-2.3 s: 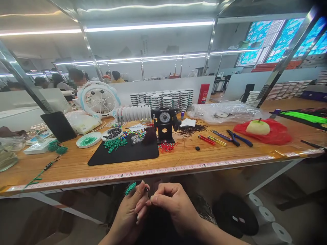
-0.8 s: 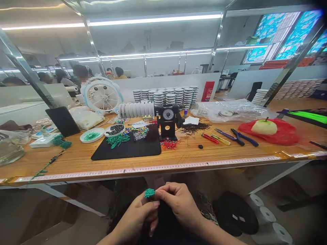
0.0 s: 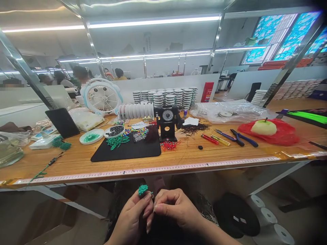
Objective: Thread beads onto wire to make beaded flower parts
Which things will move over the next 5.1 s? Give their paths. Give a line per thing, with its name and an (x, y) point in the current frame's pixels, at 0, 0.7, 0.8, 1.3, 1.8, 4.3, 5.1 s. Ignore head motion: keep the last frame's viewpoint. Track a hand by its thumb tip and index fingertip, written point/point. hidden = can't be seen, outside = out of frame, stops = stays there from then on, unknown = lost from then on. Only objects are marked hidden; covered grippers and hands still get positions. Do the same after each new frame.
green beaded flower cluster: (143, 190) (144, 190) (145, 191) (148, 194) (84, 149) (87, 150) (87, 150)
purple-handled snips: (226, 135) (226, 135) (226, 135) (226, 135) (226, 135) (221, 130) (163, 189)
left hand: (152, 193)/(147, 204) (152, 195)/(148, 206) (154, 194)/(150, 203) (152, 195)/(150, 205) (90, 149)/(87, 147) (157, 190)/(155, 188) (155, 192)/(152, 189)
right hand: (158, 209)/(156, 213) (158, 197)/(158, 203) (157, 194)/(157, 200) (155, 204)/(158, 214) (154, 204)/(157, 213) (222, 133)/(224, 131) (168, 187)/(169, 209)

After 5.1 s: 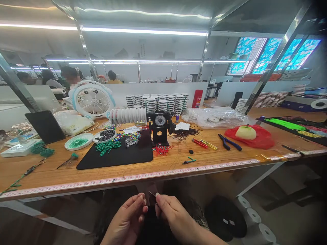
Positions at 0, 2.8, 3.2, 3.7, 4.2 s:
small green and black beaded sprig: (190, 161) hidden (158, 209) (155, 213) (144, 223)
purple-handled snips: (154, 196) (212, 141) stops
left hand: (146, 200)/(143, 197) (125, 155)/(115, 167) (151, 195)/(154, 200) (140, 210)/(140, 217) (133, 191)/(134, 201)
right hand: (159, 193)/(160, 216) (187, 179)/(183, 179) (160, 212)/(161, 212) (159, 210)/(164, 226) (148, 235)/(165, 242)

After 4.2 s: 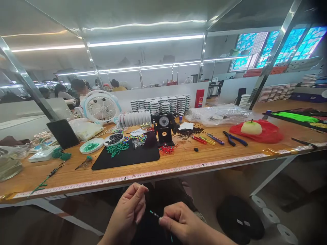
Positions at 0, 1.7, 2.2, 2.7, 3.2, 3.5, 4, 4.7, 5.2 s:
small green and black beaded sprig: (155, 214) hidden (199, 158) stops
thin dark wire: hidden hidden hidden (174, 166) (174, 166) (173, 167) (161, 166) (159, 168) (159, 168)
left hand: (143, 185)/(145, 194) (158, 176)/(154, 183) (169, 180)/(172, 185) (147, 146)/(145, 148) (147, 144)/(141, 147) (146, 143)/(142, 146) (170, 174)/(172, 182) (157, 173)/(158, 177) (157, 172)/(158, 177)
right hand: (159, 224)/(176, 232) (194, 158)/(195, 162) (166, 187)/(163, 181) (170, 156)/(173, 161) (171, 158)/(174, 164) (171, 159)/(174, 165) (163, 167)/(165, 172) (163, 170)/(166, 175) (164, 179)/(168, 187)

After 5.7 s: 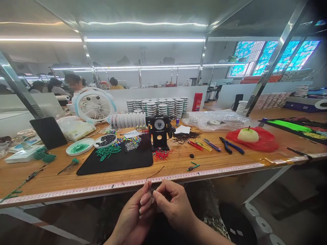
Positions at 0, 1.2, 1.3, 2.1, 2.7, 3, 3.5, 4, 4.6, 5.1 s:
thin dark wire: (151, 177) (154, 178) (154, 178) (155, 178) (155, 178) (155, 179) (156, 178) (156, 178) (156, 177) (157, 167)
left hand: (148, 182)/(146, 195) (151, 184)/(146, 202) (151, 184)/(146, 203) (151, 186)/(145, 208) (152, 186)/(145, 209) (152, 186)/(147, 209) (154, 186)/(149, 208) (153, 186)/(151, 207) (155, 185)/(153, 203) (161, 179)/(164, 177)
right hand: (155, 193)/(159, 202) (158, 194)/(161, 202) (158, 194)/(161, 201) (154, 193)/(159, 200) (154, 194)/(159, 201) (154, 193)/(159, 200) (156, 192)/(160, 199) (156, 193)/(160, 200) (158, 186)/(160, 195) (163, 177)/(163, 186)

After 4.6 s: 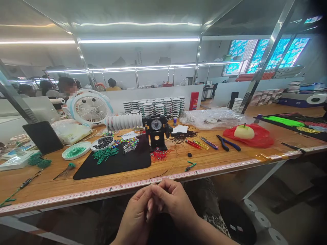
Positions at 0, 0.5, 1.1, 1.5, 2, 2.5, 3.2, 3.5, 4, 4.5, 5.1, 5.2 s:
thin dark wire: (154, 178) (154, 167) (159, 179) (152, 177) (151, 171) (151, 172) (154, 174) (155, 169) (165, 173) (155, 171) (151, 172) (150, 172)
left hand: (152, 186)/(151, 204) (158, 180)/(161, 178) (152, 187)/(156, 184) (154, 183)/(154, 190) (158, 178)/(154, 182) (160, 175)/(157, 179) (162, 174)/(163, 178) (165, 169)/(165, 174) (166, 172)/(168, 174) (147, 169)/(150, 173) (132, 170)/(137, 170) (131, 170)/(136, 169)
right hand: (155, 186)/(158, 196) (160, 178)/(161, 187) (158, 181)/(157, 186) (158, 180)/(160, 188) (159, 178)/(161, 183) (162, 176)/(162, 180) (166, 175)/(166, 178) (168, 172)/(168, 175) (168, 172)/(167, 173) (169, 171)/(170, 176) stops

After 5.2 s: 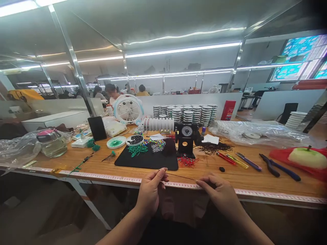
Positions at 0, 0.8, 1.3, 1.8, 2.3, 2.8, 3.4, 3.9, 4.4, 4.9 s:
thin dark wire: (180, 176) (190, 185) (196, 185) (196, 189) (195, 191) (194, 195) (192, 196) (192, 199) (190, 201) (190, 202)
left hand: (165, 169)/(167, 170) (188, 177)/(192, 183) (155, 150)/(156, 151) (157, 150)/(157, 152) (159, 152)/(158, 153) (155, 153)/(152, 155) (153, 150)/(150, 152) (153, 150)/(149, 152) (150, 155)/(149, 157) (158, 153)/(158, 152)
right hand: (198, 180)/(199, 186) (191, 185)/(192, 194) (198, 190)/(202, 200) (199, 196)/(203, 205) (199, 197)/(203, 207) (198, 201)/(201, 210) (194, 201)/(198, 210) (195, 204)/(199, 213) (193, 205)/(197, 214) (194, 207)/(197, 216)

